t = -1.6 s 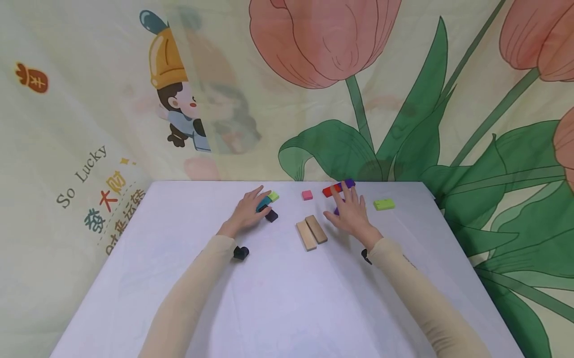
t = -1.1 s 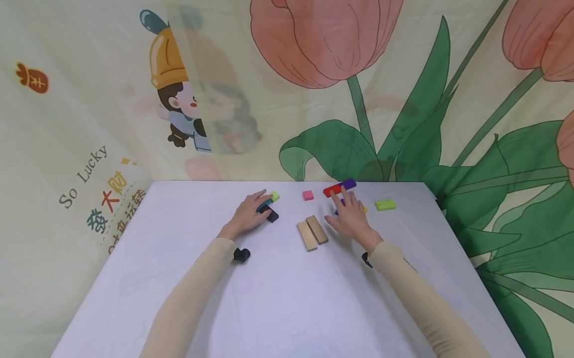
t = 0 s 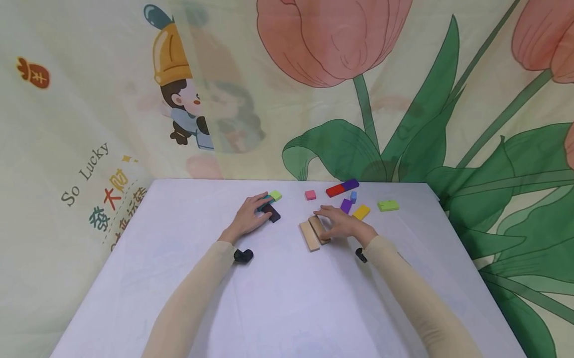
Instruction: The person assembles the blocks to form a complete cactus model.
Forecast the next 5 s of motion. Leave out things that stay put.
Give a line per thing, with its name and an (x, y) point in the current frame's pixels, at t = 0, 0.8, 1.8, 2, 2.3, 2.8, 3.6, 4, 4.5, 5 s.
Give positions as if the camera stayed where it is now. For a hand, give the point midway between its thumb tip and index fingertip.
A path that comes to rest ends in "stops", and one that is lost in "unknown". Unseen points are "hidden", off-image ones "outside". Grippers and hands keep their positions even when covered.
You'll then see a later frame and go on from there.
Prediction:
long wooden block: (319, 230) (321, 229) (316, 264) (313, 275) (312, 287) (311, 300) (311, 303) stops
right hand: (315, 225) (317, 224) (314, 250) (312, 262) (311, 273) (309, 286) (309, 289) (310, 290) (314, 236) (306, 229)

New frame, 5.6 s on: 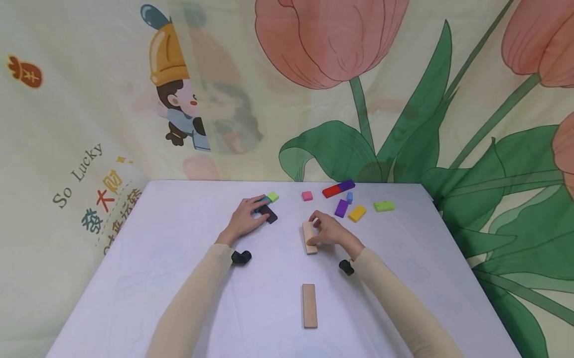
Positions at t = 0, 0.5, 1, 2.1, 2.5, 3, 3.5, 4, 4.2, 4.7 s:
long wooden block: (309, 238) (311, 241) (310, 259) (308, 262) (308, 262) stops
right hand: (307, 233) (311, 229) (310, 248) (308, 251) (308, 252) (308, 253) (307, 253) (304, 271) stops

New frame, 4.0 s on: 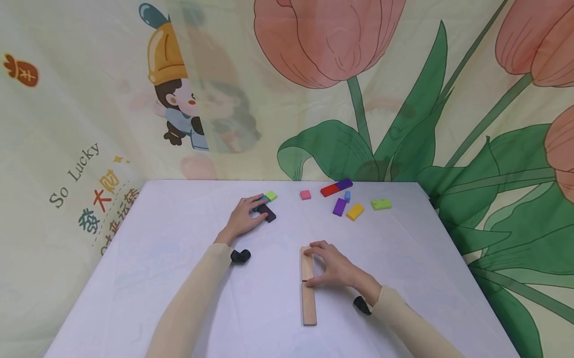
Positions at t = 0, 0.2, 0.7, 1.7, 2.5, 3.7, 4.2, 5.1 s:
small pink square block: (305, 194) (305, 194) (305, 194) (305, 194) (303, 195) (305, 222) (306, 238) (305, 243)
right hand: (303, 269) (303, 272) (304, 273) (312, 198) (303, 196) (306, 219) (307, 235) (305, 240)

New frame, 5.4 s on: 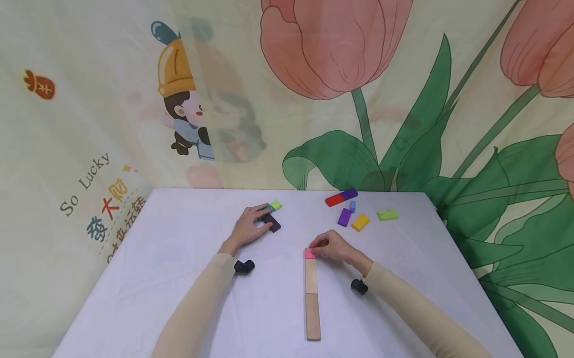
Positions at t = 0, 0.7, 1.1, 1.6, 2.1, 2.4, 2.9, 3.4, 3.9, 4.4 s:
bright purple rectangular block: (344, 217) (344, 217) (344, 217) (344, 217) (344, 217) (343, 218) (340, 218) (314, 228) (309, 236) (309, 238)
right hand: (310, 250) (310, 249) (310, 250) (311, 246) (344, 214) (344, 216) (342, 212) (317, 220) (310, 228) (310, 230)

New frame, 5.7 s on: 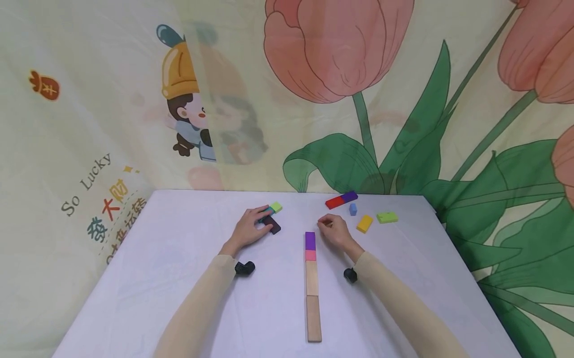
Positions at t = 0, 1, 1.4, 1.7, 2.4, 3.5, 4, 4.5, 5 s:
red rectangular block: (335, 202) (335, 202) (334, 202) (331, 203) (312, 214) (310, 223) stops
right hand: (317, 224) (341, 202) (337, 205) (335, 205) (314, 209) (312, 219) (314, 215) (358, 203) (355, 205)

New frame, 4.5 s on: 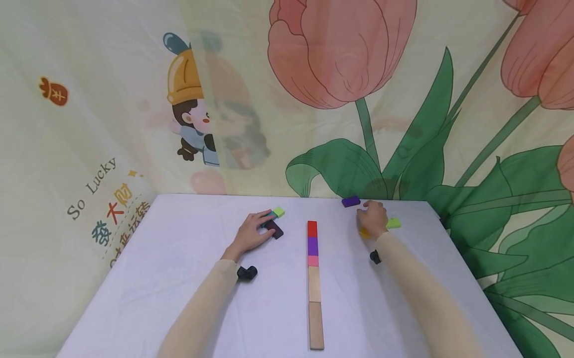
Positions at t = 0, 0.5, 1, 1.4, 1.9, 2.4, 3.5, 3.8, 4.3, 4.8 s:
small light blue block: (361, 213) (359, 212) (323, 211) (311, 214) stops
right hand: (361, 208) (358, 210) (322, 211) (310, 214) (310, 216) (310, 217) (365, 226) (366, 228) stops

